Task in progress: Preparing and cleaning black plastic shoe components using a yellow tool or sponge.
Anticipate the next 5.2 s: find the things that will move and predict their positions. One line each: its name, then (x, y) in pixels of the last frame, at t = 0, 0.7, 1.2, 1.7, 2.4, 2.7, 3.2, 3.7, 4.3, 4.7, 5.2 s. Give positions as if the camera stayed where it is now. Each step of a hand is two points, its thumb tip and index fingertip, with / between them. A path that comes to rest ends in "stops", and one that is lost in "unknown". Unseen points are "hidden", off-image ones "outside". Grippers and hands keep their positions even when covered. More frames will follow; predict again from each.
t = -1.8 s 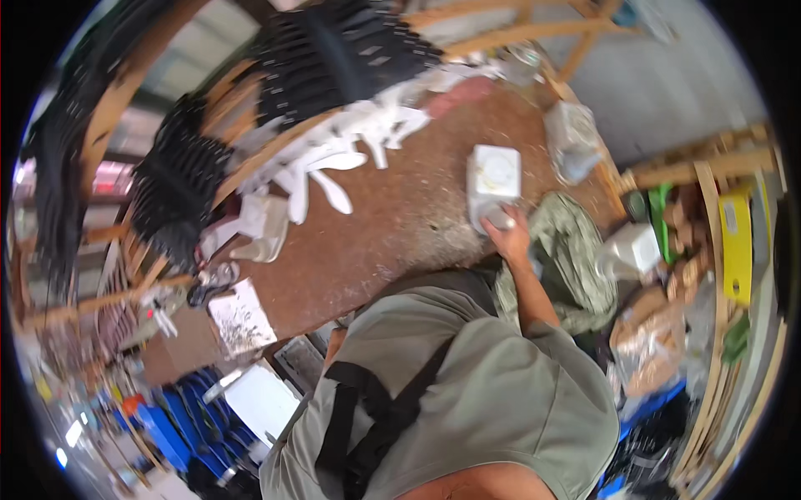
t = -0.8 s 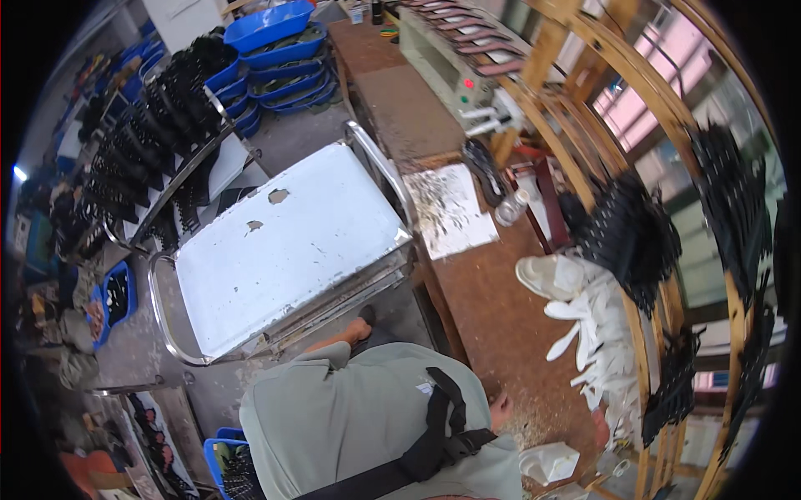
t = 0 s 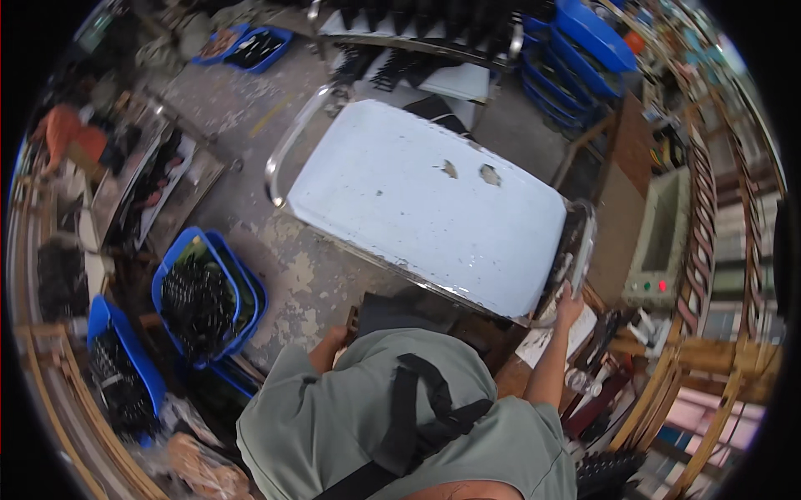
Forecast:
metal cart with white top: (425, 210) (489, 242) (543, 307) stops
stack of black strappy shoe uppers: outside outside outside outside outside outside (466, 464) (474, 470) (480, 478) (476, 473) (481, 481)
left hand: (350, 329)/(349, 336) (423, 326)/(415, 321) (490, 417)/(493, 410) (576, 481)/(579, 466) outside outside (489, 429)/(497, 431) (481, 441)/(488, 438) (489, 488)/(504, 486) (496, 481)/(508, 480) (505, 494)/(506, 484)
right hand: (561, 280)/(566, 282) (511, 321)/(517, 324) (496, 409)/(496, 406) outside outside outside (387, 481)/(395, 473) (442, 488)/(442, 482) (485, 499)/(482, 499) (484, 488)/(484, 499) (483, 495)/outside

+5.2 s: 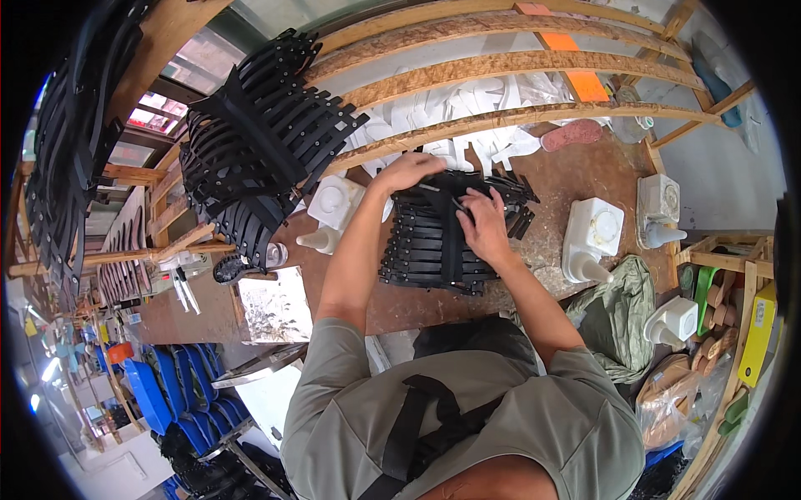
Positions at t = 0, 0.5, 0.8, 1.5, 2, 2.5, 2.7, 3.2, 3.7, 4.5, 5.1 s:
stack of black strappy shoe uppers: (451, 232) (452, 235) (448, 221) (446, 214) (445, 224) (429, 198) stops
black strappy shoe upper: hidden hidden hidden (433, 274) (510, 377) (465, 287) (455, 302) (463, 308) (459, 325) (438, 327) (426, 358)
left hand: (442, 169)/(436, 166) (446, 188)/(438, 172) (437, 184)/(426, 174) (430, 206)/(433, 193) (438, 213)/(421, 197) (405, 245)/(432, 251) (399, 302)/(405, 283) (396, 321)/(383, 312) (370, 315)/(365, 306) (362, 340)/(366, 331) (391, 364)/(385, 352)
right hand: (464, 213)/(467, 204) (465, 251)/(460, 232) (453, 310)/(443, 291) (465, 286)/(464, 274) (561, 397)/(568, 386) (476, 244)/(483, 239) (452, 254)/(452, 243) (443, 289)/(441, 280) (408, 328)/(404, 323) (401, 339)/(381, 337) (393, 360)/(391, 348)

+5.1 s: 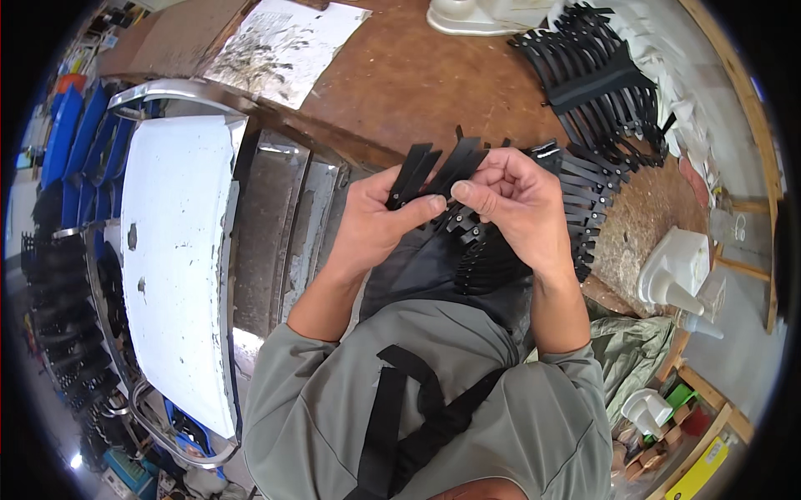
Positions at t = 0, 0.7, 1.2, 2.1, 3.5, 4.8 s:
black strappy shoe upper: (526, 231) (563, 258) (581, 281) (594, 274) (597, 277) (596, 292)
left hand: (438, 200)/(441, 173) (511, 238)/(507, 213) (548, 266)/(543, 252) (580, 265)/(579, 254) (592, 279)/(592, 263) (614, 293)/(599, 287)
right hand: (463, 189)/(471, 169) (556, 194)/(549, 187) (576, 248)/(575, 223) (659, 280)/(673, 271) (662, 314)/(668, 302) (621, 268)/(616, 261)

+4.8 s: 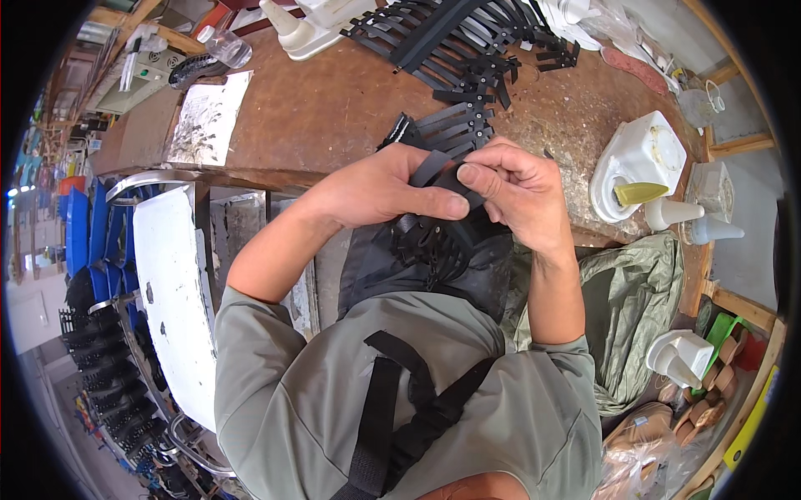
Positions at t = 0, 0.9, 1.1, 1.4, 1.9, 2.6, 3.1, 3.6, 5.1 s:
black strappy shoe upper: (444, 215) (469, 199) (481, 203) (479, 197) (487, 199) (454, 184) (442, 173) (442, 174) (420, 177)
yellow brush: (640, 192) (640, 192) (639, 195) (670, 233) (634, 238) (648, 250) (545, 163) (549, 165) (662, 193)
left hand: (466, 207)/(462, 210) (449, 204)/(456, 199) (457, 204)/(464, 198) (444, 198)/(453, 186) (453, 198)/(462, 181) (467, 204)/(465, 203) (472, 202)/(463, 205) (470, 203)/(473, 196) (276, 172)/(285, 153)
right hand: (464, 175)/(461, 172) (642, 206)/(664, 214) (643, 195)/(657, 203) (665, 233)/(678, 221) (641, 237)/(639, 231) (651, 243)/(648, 239) (535, 165)/(540, 145) (544, 151)/(545, 133) (653, 185)/(658, 187)

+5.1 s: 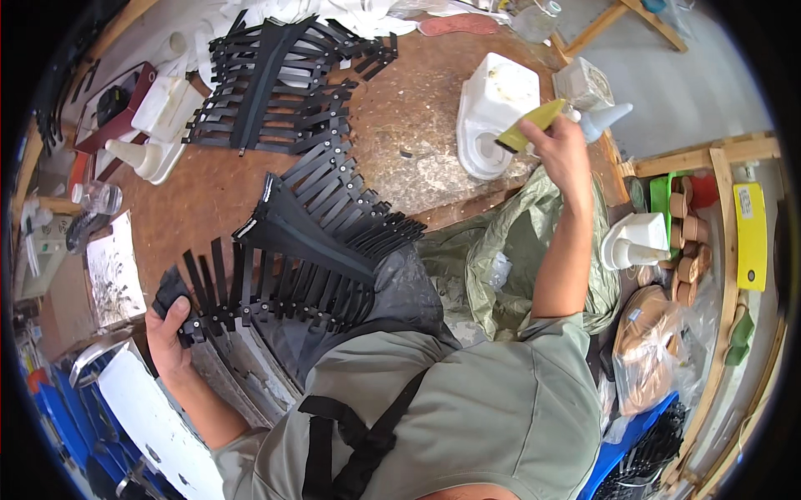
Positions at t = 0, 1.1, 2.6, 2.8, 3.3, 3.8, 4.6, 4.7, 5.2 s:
black strappy shoe upper: (304, 240) (267, 285) (264, 297) (266, 300) (259, 305) (269, 303) (293, 286) stops
yellow brush: (531, 125) (508, 137) stops
left hand: (186, 303)/(186, 280) (191, 302)/(197, 282) (214, 306)/(207, 285) (218, 307)/(217, 293) (230, 302)/(233, 295) (235, 297)/(239, 278) (257, 275)/(259, 271) (258, 275)/(263, 271) (268, 276)/(275, 285)
right hand: (519, 123)/(525, 121) (203, 280)/(210, 276) (207, 287)/(205, 284) (210, 291)/(210, 286) (206, 290)/(203, 275) (225, 262)/(230, 254) (257, 260)/(251, 252) (260, 258)/(251, 248) (266, 262)/(259, 251)

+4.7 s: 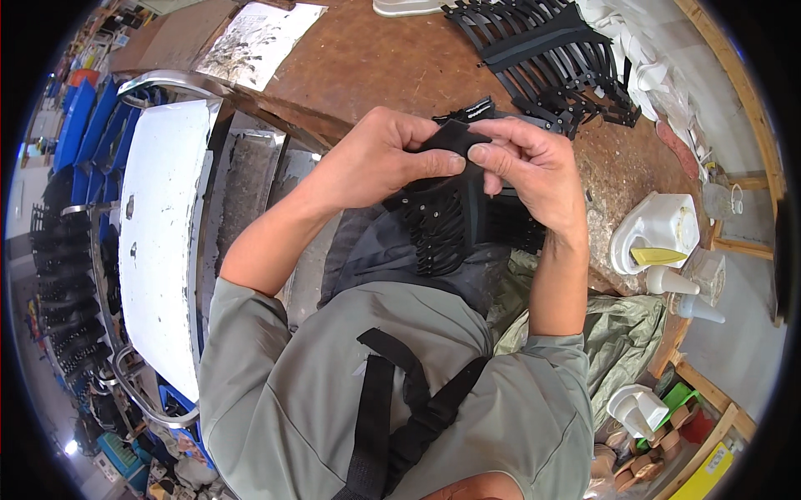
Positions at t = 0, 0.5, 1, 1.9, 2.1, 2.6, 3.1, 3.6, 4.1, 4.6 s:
black strappy shoe upper: (473, 200) (475, 204) (477, 207) (496, 212) (504, 214) (524, 202) (530, 199) (534, 206) (531, 191) (525, 193)
yellow brush: (657, 256) (657, 256) (657, 256) (657, 256) (657, 256) (657, 256) (677, 290) (651, 283) (644, 300) (662, 265)
left hand: (461, 161)/(456, 162) (467, 170)/(455, 182) (480, 182)/(473, 196) (512, 201)/(518, 214) (520, 217)/(522, 219) (497, 188)/(502, 191) (495, 180)/(496, 181) (507, 178)/(508, 181) (523, 184)/(523, 187) (544, 201)/(545, 207)
right hand: (477, 152)/(469, 136) (478, 159)/(478, 146) (481, 158)/(479, 141) (505, 173)/(515, 162) (515, 175)/(525, 161) (668, 277)/(673, 277) (660, 277)/(669, 277) (648, 288)/(647, 281) (639, 297)/(643, 290) (662, 274)/(665, 253)

